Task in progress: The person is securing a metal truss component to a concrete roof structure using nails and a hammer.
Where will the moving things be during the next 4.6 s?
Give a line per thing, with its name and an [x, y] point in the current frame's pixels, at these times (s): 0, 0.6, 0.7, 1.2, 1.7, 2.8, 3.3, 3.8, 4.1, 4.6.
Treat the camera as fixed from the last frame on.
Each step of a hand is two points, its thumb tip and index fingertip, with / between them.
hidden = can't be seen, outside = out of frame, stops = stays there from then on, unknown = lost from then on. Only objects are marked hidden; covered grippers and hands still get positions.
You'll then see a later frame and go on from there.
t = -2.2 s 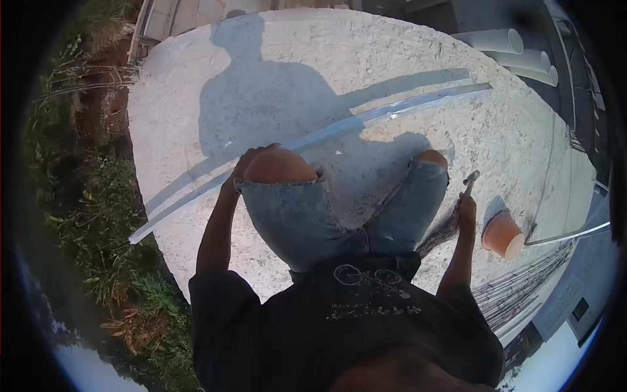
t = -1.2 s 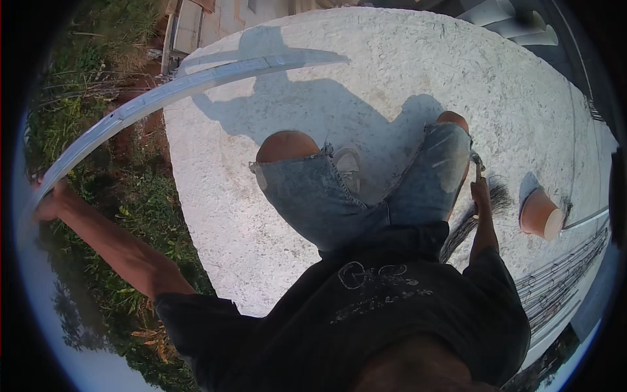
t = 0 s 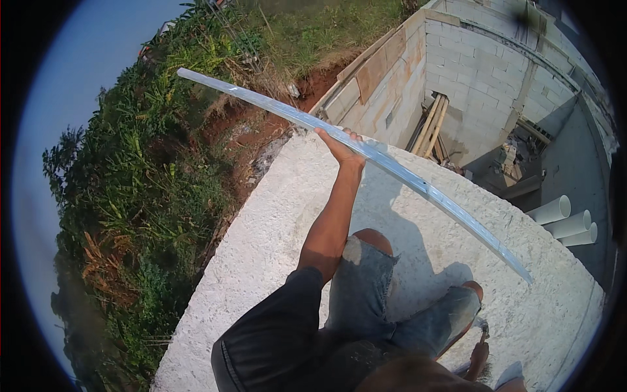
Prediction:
long silver metal channel: [370, 155] [361, 205] [361, 215] [355, 239] [344, 223] [348, 220] [360, 212] [358, 207] [356, 206] [366, 207]
claw hammer with wooden handle: [483, 336] [479, 339] [479, 338] [480, 339] [487, 293] [476, 293] [489, 284] [499, 280] [486, 284] [485, 292]
left hand: [313, 130]/[335, 122] [279, 164]/[292, 158] [276, 179]/[283, 176] [270, 195]/[264, 200] [286, 178]/[273, 179] [286, 155]/[272, 154] [282, 138]/[265, 136] [291, 136]/[267, 133] [289, 128]/[271, 125] [301, 109]/[269, 105]
right hand: [478, 344]/[480, 346] [470, 346]/[474, 348] [472, 346]/[475, 348] [473, 345]/[476, 347] [480, 306]/[485, 307] [476, 299]/[481, 298] [480, 295]/[487, 293] [487, 294]/[494, 292] [480, 297]/[486, 296] [477, 301]/[483, 300]

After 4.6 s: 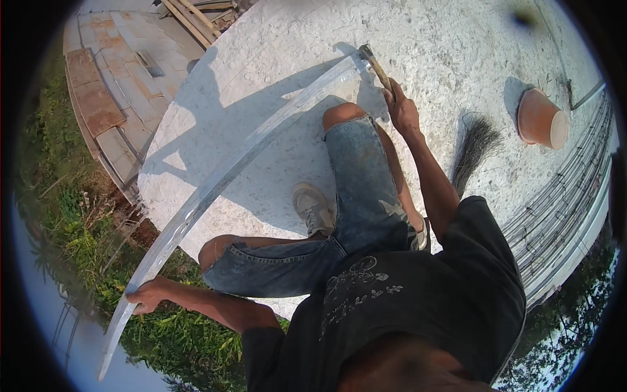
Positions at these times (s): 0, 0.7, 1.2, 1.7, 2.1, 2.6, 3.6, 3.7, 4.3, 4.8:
long silver metal channel: [208, 192] [207, 188] [204, 183] [211, 177] [166, 213] [95, 250] [116, 224] [111, 203] [124, 173] [121, 197]
claw hammer with wooden handle: [378, 71] [384, 83] [398, 62] [396, 70] [405, 89] [428, 110] [427, 109] [429, 106] [430, 107] [424, 105]
left hand: [123, 294]/[126, 305] [114, 299]/[116, 309] [112, 302]/[117, 321] [107, 302]/[116, 320] [111, 272]/[116, 290] [77, 290]/[89, 311] [82, 265]/[88, 277] [76, 255]/[83, 273] [88, 229]/[94, 245] [92, 243]/[96, 256]
right hand: [383, 90]/[389, 77] [388, 99]/[394, 88] [392, 85]/[398, 74] [393, 89]/[397, 79] [408, 98]/[410, 90] [415, 104]/[418, 92] [422, 111]/[424, 102] [432, 110]/[434, 102] [434, 111]/[436, 102] [428, 110]/[430, 102]

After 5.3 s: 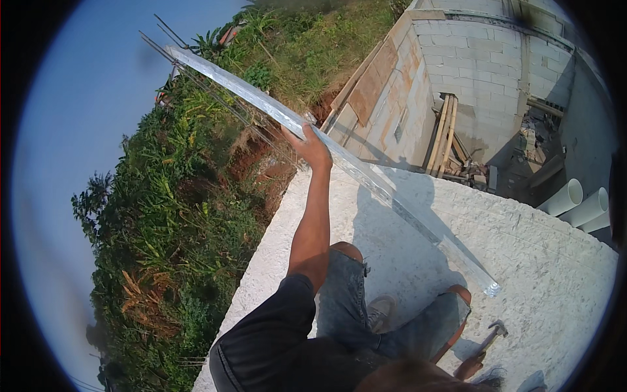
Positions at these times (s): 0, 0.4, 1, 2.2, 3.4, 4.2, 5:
long silver metal channel: [343, 159] [371, 175] [397, 195] [427, 210] stops
claw hammer with wooden handle: [488, 341] [489, 338] [487, 341] [500, 368] outside stops
left hand: [304, 123]/[281, 125] [297, 111]/[273, 116] [311, 113]/[284, 118] [320, 242]/[337, 252] [532, 387]/[543, 381] [556, 360]/[564, 355] [557, 353]/[561, 342]
right hand: [479, 355]/[484, 352] [474, 353]/[485, 349] [471, 356]/[483, 352] [477, 384]/[489, 382] unknown

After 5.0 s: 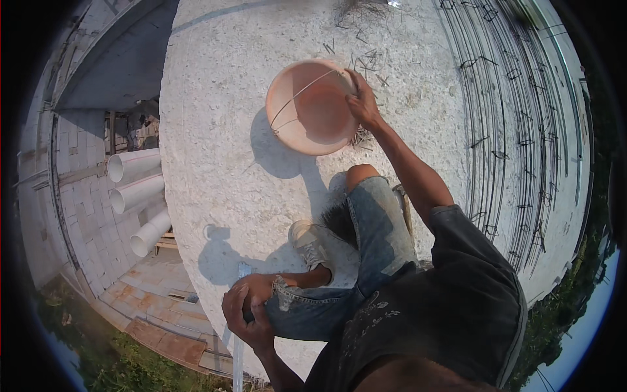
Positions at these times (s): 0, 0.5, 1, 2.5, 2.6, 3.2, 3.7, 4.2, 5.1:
orange plastic bucket: [313, 107] [289, 128] [282, 120] [288, 136] [293, 130] [294, 125] [292, 133] stops
tangle of thin wire scraps: [359, 9] [359, 9] [359, 9] outside hidden hidden hidden hidden hidden
few loose nails: hidden hidden hidden hidden hidden [368, 43] [354, 34] [341, 32] [329, 51]
left hand: [250, 299]/[240, 289] [295, 159]/[285, 133] [302, 144]/[298, 135] [308, 163]/[301, 161] [308, 157]/[302, 158] [310, 154]/[303, 153] [307, 162]/[301, 161] stops
right hand: [349, 96]/[348, 69] [348, 76]/[347, 67] [347, 43]/[346, 35] outside [145, 74]/[131, 52] [369, 43]/[369, 38] [360, 36]/[355, 31] [343, 34]/[342, 32] [329, 53]/[329, 49]

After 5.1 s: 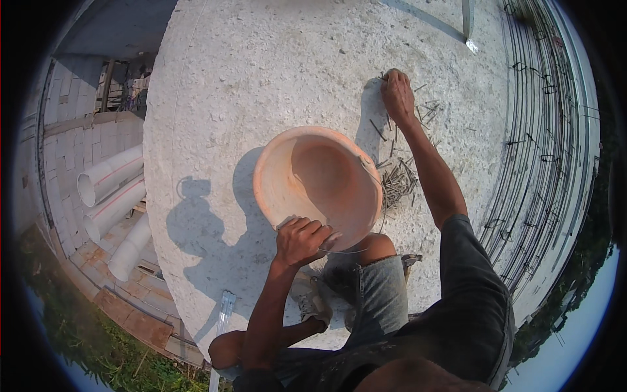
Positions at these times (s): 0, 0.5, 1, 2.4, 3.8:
orange plastic bucket: [318, 188] [321, 187] [320, 184] [304, 229] [304, 229]
few loose nails: [386, 76] [388, 77] [316, 184] [306, 214] [306, 214]
left hand: [334, 234]/[328, 232] [336, 232]/[329, 230] [338, 230]/[330, 228] [211, 335]/[184, 322] [199, 322]/[187, 308]
right hand: [388, 82]/[389, 77] [384, 86]/[388, 77] [326, 191]/[318, 181] [438, 94]/[443, 92] [418, 129]/[432, 121]

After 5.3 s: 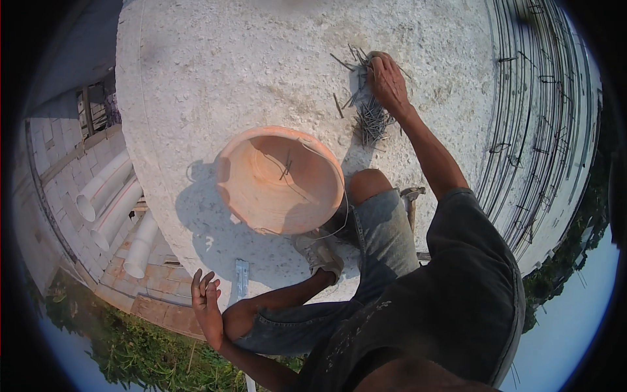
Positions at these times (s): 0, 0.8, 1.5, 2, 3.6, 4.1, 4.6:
handful of nails: [371, 120] [372, 112] [356, 130] [275, 187] stops
handful of nails: hidden hidden hidden [369, 139] [374, 103] [383, 101] [285, 184]
left hand: [210, 282]/[200, 270] [223, 299]/[211, 285] [226, 301]/[213, 287] [226, 303]/[214, 288] [225, 298]/[213, 283] [228, 299]/[216, 284] [227, 291]/[215, 276]
right hand: [373, 67]/[375, 59] [372, 120]/[367, 105] [348, 130]/[349, 123] [340, 81]/[340, 61] [377, 104]/[375, 90] [386, 103]/[385, 94] [303, 207]/[280, 193]

